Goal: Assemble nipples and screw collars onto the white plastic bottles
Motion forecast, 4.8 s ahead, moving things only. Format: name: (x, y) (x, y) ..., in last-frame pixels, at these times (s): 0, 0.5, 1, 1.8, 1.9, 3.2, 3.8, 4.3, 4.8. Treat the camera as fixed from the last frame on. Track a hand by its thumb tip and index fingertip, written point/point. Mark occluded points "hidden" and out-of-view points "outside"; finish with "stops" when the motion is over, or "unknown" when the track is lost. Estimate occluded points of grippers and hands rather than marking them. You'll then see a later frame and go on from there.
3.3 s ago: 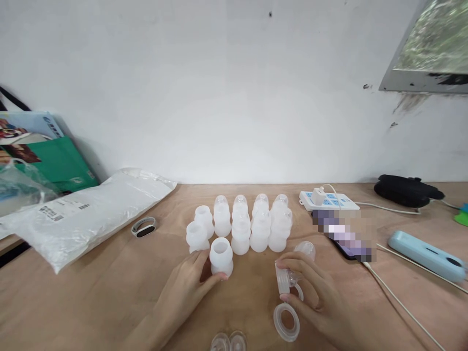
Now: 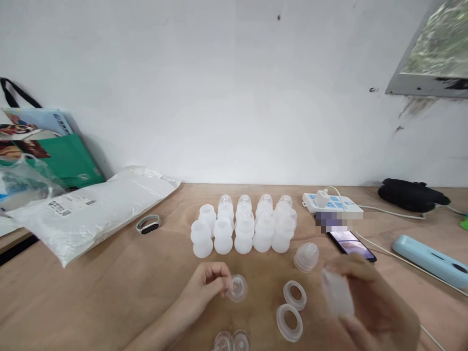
translucent screw collar: (337, 293) (316, 305) (315, 319) (312, 326) stops
clear silicone nipple: (237, 288) (236, 321) (242, 315) stops
white plastic bottle: (224, 213) (224, 213) (224, 213) (224, 213) (224, 213) (250, 280) (247, 294) (227, 269) (229, 271)
clear domed bottle cap: (224, 202) (224, 202) (224, 202) (224, 202) (224, 202) (296, 266) (295, 290) (349, 239) (314, 247)
translucent screw collar: (224, 208) (224, 208) (224, 208) (224, 208) (224, 208) (281, 269) (278, 290) (255, 261) (258, 264)
clear silicone nipple: hidden hidden hidden hidden hidden (294, 265) (293, 289) (268, 258) (271, 261)
left hand: (235, 287)/(228, 298) (238, 304)/(230, 317) (232, 300)/(241, 308) (236, 296)/(240, 310) (236, 297)/(239, 311) (243, 307)/(232, 256) (243, 313)/(241, 283) (220, 262)/(222, 267) (223, 268)/(226, 265)
right hand: (331, 301)/(323, 274) (300, 304)/(288, 290) (321, 337)/(303, 312) (276, 269)/(288, 283) (267, 257)/(277, 272) (292, 265)/(287, 261) (282, 289)/(279, 292) (335, 239)/(340, 231) (310, 242)/(315, 241)

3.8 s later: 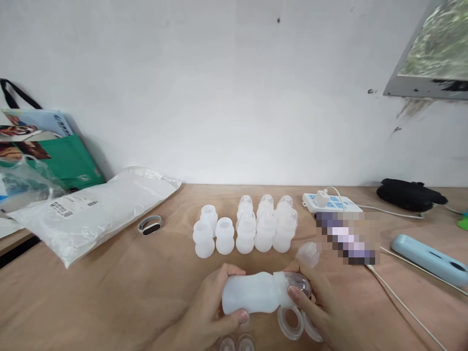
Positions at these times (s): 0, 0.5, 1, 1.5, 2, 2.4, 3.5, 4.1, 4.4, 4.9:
white plastic bottle: (249, 293) (230, 269) (232, 271) (254, 300) (251, 298) (243, 291) (249, 294) (238, 272) (233, 268) (228, 253)
clear domed bottle cap: (298, 289) (350, 238) (315, 247) stops
translucent screw collar: (280, 290) (257, 261) (260, 264) (285, 297) (285, 299) (276, 298) (280, 289) (295, 274) (291, 277) (291, 277)
clear silicone nipple: (295, 289) (270, 258) (273, 261) (296, 298) (298, 300) (291, 300) (295, 294) (307, 276) (304, 278) (303, 278)
left hand: (246, 312)/(243, 283) (223, 262)/(224, 267) (226, 268)/(228, 265) (248, 325)/(247, 282) (242, 319)/(245, 278) (228, 286)/(236, 276) (244, 309)/(238, 285) (241, 286)/(235, 257) (236, 281)/(228, 254) (221, 267)/(213, 258)
right hand: (284, 288)/(281, 292) (336, 239)/(340, 230) (311, 241)/(316, 241) (285, 289)/(280, 279) (280, 300)/(277, 293) (280, 326)/(278, 281) (292, 298)/(276, 290) (299, 281)/(289, 266) (295, 280)/(285, 266) (293, 281)/(284, 267)

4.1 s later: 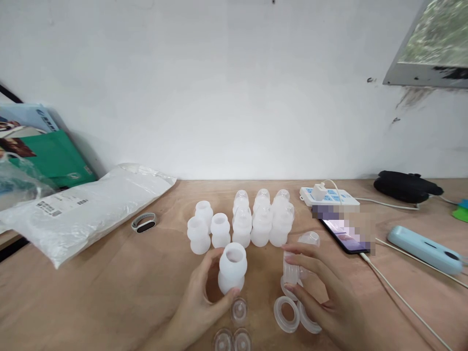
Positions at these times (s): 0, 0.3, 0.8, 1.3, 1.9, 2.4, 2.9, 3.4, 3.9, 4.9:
white plastic bottle: (233, 268) (228, 264) (223, 250) (221, 245) (222, 234) stops
translucent screw collar: (290, 269) (287, 272) (286, 272) (285, 272) (282, 275) (265, 302) (255, 318) (258, 335) (261, 339) (272, 289)
clear silicone nipple: (302, 271) (299, 273) (298, 273) (297, 273) (295, 276) (276, 303) (263, 318) (268, 338) (268, 342) (226, 296)
left hand: (236, 283)/(230, 253) (232, 277)/(223, 250) (216, 263)/(208, 255) (227, 271)/(233, 272) (224, 266)/(231, 258) (251, 297)/(261, 311) (260, 315)/(261, 324) (262, 331)/(242, 338) (263, 346)/(239, 345) (215, 290)/(219, 292)
right hand: (294, 276)/(284, 262) (290, 275)/(281, 262) (289, 276)/(279, 263) (289, 276)/(279, 263) (287, 278)/(276, 266) (269, 316)/(268, 308) (263, 334)/(258, 324) (260, 335)/(250, 321) outside/(249, 332) (278, 293)/(264, 288)

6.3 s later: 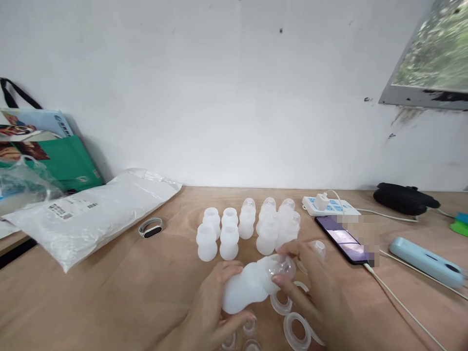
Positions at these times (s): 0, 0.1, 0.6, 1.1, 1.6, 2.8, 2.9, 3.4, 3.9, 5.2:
white plastic bottle: (245, 288) (243, 290) (236, 274) (234, 271) (242, 287) (241, 284) (241, 282) (241, 276) (253, 256) (249, 239)
clear domed bottle cap: (281, 269) (279, 278) (353, 231) (332, 268) stops
translucent screw collar: (268, 275) (266, 281) (256, 256) (253, 251) (272, 283) (274, 281) (284, 271) (275, 296) (266, 262) (254, 301)
clear silicone nipple: (279, 270) (278, 278) (263, 248) (260, 244) (282, 283) (283, 282) (294, 272) (287, 298) (271, 264) (260, 300)
left hand: (249, 311)/(242, 271) (248, 307)/(246, 275) (239, 278)/(237, 270) (238, 276)/(236, 258) (250, 306)/(246, 274) (246, 297)/(241, 275) (239, 287)/(238, 274) (238, 285)/(239, 263) (238, 270)/(235, 287) (262, 294)/(262, 308)
right hand: (278, 266)/(280, 261) (276, 271)/(280, 274) (353, 227)/(356, 225) (332, 246)/(323, 236) (272, 283)/(268, 282) (277, 290)/(266, 276) (293, 283)/(276, 277) (273, 308)/(263, 280) (263, 270)/(263, 263) (263, 310)/(250, 304)

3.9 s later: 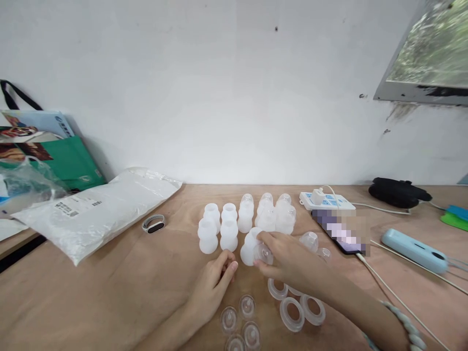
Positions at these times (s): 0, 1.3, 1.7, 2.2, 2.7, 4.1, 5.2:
white plastic bottle: (252, 248) (248, 232) stops
translucent screw collar: (263, 253) (251, 285) (255, 300) (259, 298) (291, 244) (287, 289) (287, 289)
clear silicone nipple: (268, 254) (257, 285) (262, 301) (267, 295) (240, 279) (229, 300) hidden
white plastic bottle: (245, 217) (245, 217) (245, 217) (245, 217) (245, 217) (245, 217) (246, 282)
clear domed bottle cap: (247, 201) (247, 201) (247, 201) (247, 201) (247, 201) (247, 201) (286, 273)
translucent screw collar with nipple: (246, 207) (246, 207) (246, 207) (246, 207) (246, 207) (246, 207) (275, 274)
left hand: (237, 260)/(235, 276) (259, 279)/(259, 292) (263, 294)/(255, 300) (258, 295)/(249, 306) (237, 273)/(233, 280) (227, 282)/(232, 294) (247, 303)/(243, 268)
right hand: (261, 260)/(260, 253) (260, 294)/(248, 288) (249, 323)/(249, 294) (252, 318)/(255, 290) (290, 249)/(288, 234) (256, 201)/(250, 201) (281, 268)/(282, 273)

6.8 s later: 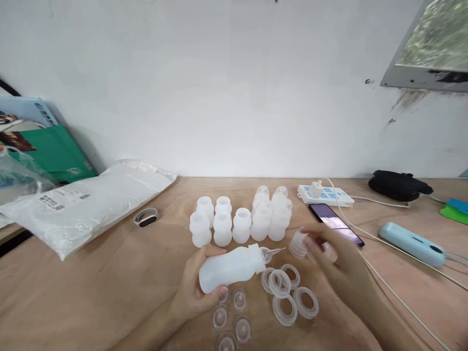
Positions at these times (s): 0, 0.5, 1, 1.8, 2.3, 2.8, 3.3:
white plastic bottle: (225, 269) (237, 279) (239, 279) (237, 267) (240, 263) (249, 257) (239, 230)
translucent screw collar with nipple: (258, 257) (270, 275) (272, 279) (278, 271) (275, 280) (269, 265) (250, 234)
left hand: (225, 286)/(225, 256) (238, 301)/(237, 267) (240, 292)/(238, 270) (227, 268)/(230, 264) (237, 284)/(235, 257) (224, 264)/(224, 241) (225, 262)/(227, 244)
right hand: (307, 238)/(302, 235) (264, 275)/(270, 281) (269, 274)/(261, 267) (275, 280)/(269, 260) (272, 292)/(266, 269) (266, 268)/(259, 256) (245, 237)/(242, 230)

